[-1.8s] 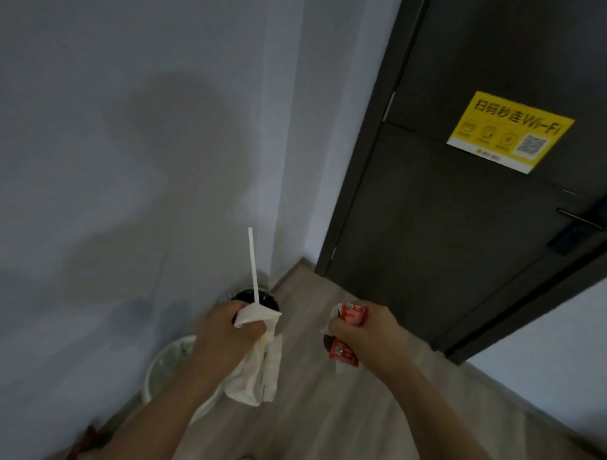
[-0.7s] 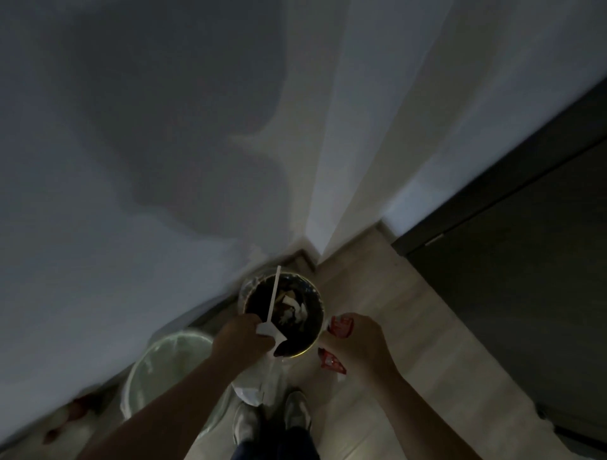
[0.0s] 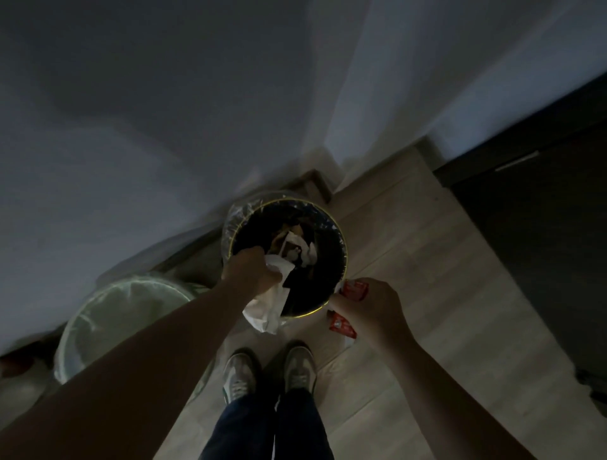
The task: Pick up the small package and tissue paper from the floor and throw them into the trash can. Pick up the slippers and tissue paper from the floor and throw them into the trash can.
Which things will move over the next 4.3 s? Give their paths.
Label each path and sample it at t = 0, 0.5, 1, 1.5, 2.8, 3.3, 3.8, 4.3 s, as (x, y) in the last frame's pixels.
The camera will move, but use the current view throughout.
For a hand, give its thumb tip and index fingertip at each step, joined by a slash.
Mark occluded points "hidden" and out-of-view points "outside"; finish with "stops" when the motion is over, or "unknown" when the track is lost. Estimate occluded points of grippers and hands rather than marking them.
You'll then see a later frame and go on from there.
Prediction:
white tissue with straw: (269, 296) (271, 252) (271, 252) (271, 252) hidden hidden hidden hidden
red snack package: (347, 307) (323, 274) (275, 250) (275, 250) hidden hidden hidden hidden
left hand: (280, 270)/(261, 258) (262, 270)/(258, 257) (220, 286)/(223, 276) (69, 372)/(91, 315) unknown
right hand: (326, 301)/(342, 309) (306, 263)/(315, 270) (298, 256)/(297, 254) (256, 316)/(250, 284) unknown

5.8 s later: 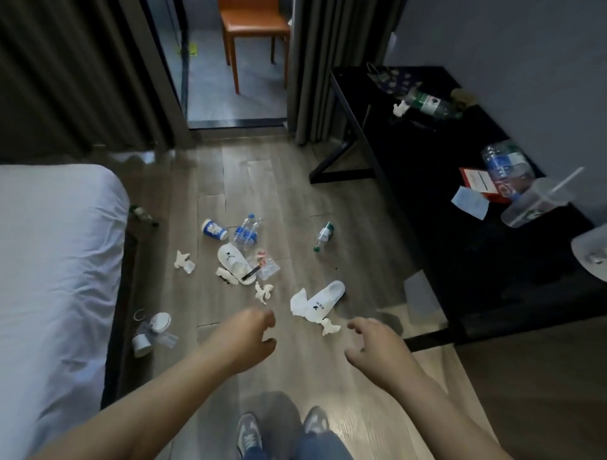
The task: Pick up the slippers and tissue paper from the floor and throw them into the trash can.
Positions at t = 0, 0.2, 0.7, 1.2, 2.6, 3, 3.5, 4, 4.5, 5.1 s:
white disposable slipper: (324, 301) (324, 301) (324, 301) (324, 301) (324, 301) (324, 301) (321, 301) (320, 299) (320, 296) (332, 259)
folded white tissue sheet: (300, 304) (300, 304) (300, 304) (300, 304) (280, 298) (275, 297) (273, 298) (276, 301) (279, 297) (290, 262)
small crumpled tissue: (329, 327) (329, 327) (329, 327) (329, 327) (314, 310) (311, 312) (307, 314) (306, 315) (311, 308) (322, 268)
left hand: (276, 334)/(275, 319) (289, 297)/(287, 287) (292, 279)/(290, 274) (300, 300)/(298, 293) (285, 304)/(285, 289) (279, 301)/(274, 285) (276, 299)/(270, 280) (281, 303)/(278, 287) (282, 296)/(278, 289) (294, 263)/(289, 258)
right hand: (348, 340)/(347, 330) (350, 308)/(346, 293) (335, 288)/(337, 281) (322, 313)/(325, 304) (310, 313)/(319, 295) (303, 314)/(317, 292) (298, 317)/(312, 294) (299, 316)/(307, 297) (303, 309)/(309, 293) (313, 268)/(322, 251)

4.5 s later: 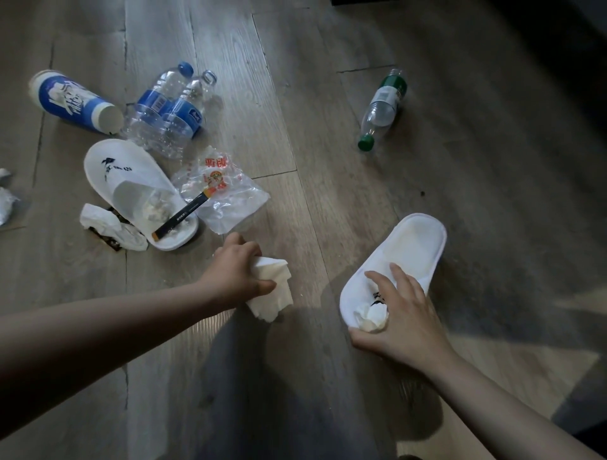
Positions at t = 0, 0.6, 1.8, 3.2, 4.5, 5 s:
white disposable slipper: (394, 275) (567, 79) hidden hidden hidden hidden
folded white tissue sheet: (268, 286) outside hidden hidden hidden hidden
small crumpled tissue: (373, 317) (587, 93) hidden hidden hidden hidden
left hand: (276, 282)/(263, 261) (318, 107)/(286, 79) unknown
right hand: (352, 333)/(364, 271) (601, 42)/outside unknown

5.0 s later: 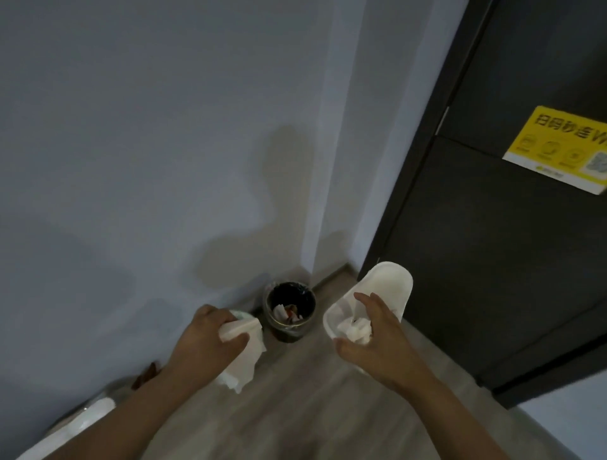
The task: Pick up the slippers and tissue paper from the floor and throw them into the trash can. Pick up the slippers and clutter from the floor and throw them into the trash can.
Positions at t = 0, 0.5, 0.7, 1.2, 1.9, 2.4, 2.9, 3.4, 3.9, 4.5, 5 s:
white disposable slipper: (370, 304) (376, 273) (360, 260) (317, 230) (301, 243) (289, 268) (285, 299) stops
folded white tissue sheet: (242, 352) (260, 326) (258, 310) (244, 290) (260, 311) (267, 326) (272, 334) (288, 308) (289, 303) stops
small crumpled tissue: (356, 330) (366, 293) (352, 277) (314, 241) (302, 251) (290, 273) (293, 294) (295, 288) hidden hidden hidden
left hand: (243, 333)/(239, 326) (268, 302)/(263, 298) (265, 285)/(259, 281) (248, 260)/(242, 260) (258, 276)/(252, 279) (264, 297)/(259, 299) (270, 308)/(266, 309) (284, 290)/(280, 286) (290, 290)/(285, 287) (279, 260)/(275, 256) (271, 223)/(256, 216)
right hand: (337, 342)/(356, 291) (352, 304)/(359, 272) (339, 287)/(343, 263) (304, 251)/(306, 241) (297, 259)/(294, 255) (286, 281)/(287, 280) (291, 301)/(292, 293) (303, 292)/(304, 288) (314, 291)/(314, 288) (301, 256)/(298, 251) (286, 207)/(273, 200)

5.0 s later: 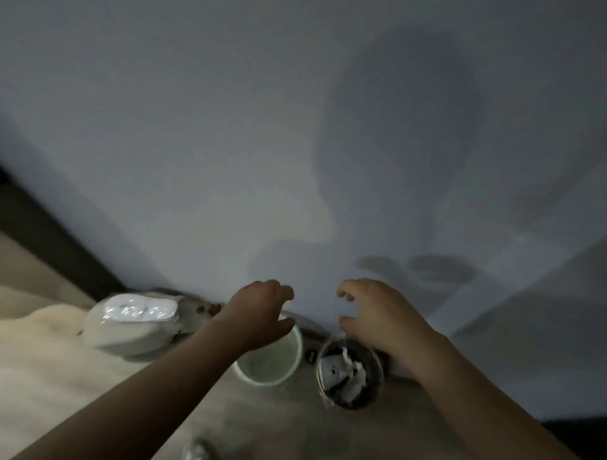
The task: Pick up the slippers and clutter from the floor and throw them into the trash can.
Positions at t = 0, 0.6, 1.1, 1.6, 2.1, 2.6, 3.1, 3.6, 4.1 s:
left hand: (297, 315)/(296, 289) outside unknown
right hand: (335, 311)/(332, 285) outside unknown

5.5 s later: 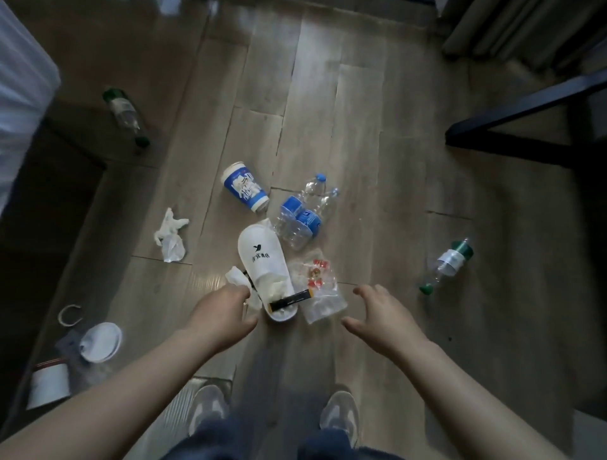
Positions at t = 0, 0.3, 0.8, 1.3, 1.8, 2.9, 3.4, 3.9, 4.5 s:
white disposable slipper: (267, 271) (267, 271) (267, 271) (267, 271) (267, 271) (267, 271) (274, 280) (274, 279) (301, 287)
long black and orange packet: (290, 300) (290, 300) (290, 300) (287, 306) (282, 303) (293, 293) (274, 262) (270, 260) (300, 266)
small white tissue wad: (275, 287) (275, 287) (275, 287) (275, 287) (275, 287) (296, 284) (284, 253) (280, 253) (310, 261)
white tissue with dark wrapper: (242, 285) (242, 285) (242, 285) (242, 285) (249, 291) (249, 294) (246, 292) (240, 295) (248, 297)
left hand: (258, 310)/(251, 298) (267, 295)/(261, 283) (255, 300)/(248, 288) (253, 296)/(245, 265) (250, 295)/(242, 272) (251, 297)/(237, 276) (248, 295)/(234, 277) (242, 296)/(231, 280) (249, 298)/(241, 286)
right hand: (341, 315)/(351, 287) (318, 292)/(324, 266) (300, 307)/(298, 288) (297, 309)/(293, 303) (284, 309)/(277, 279) (288, 296)/(289, 284) (257, 280)/(277, 248) (254, 290)/(274, 247) (281, 297)/(302, 253)

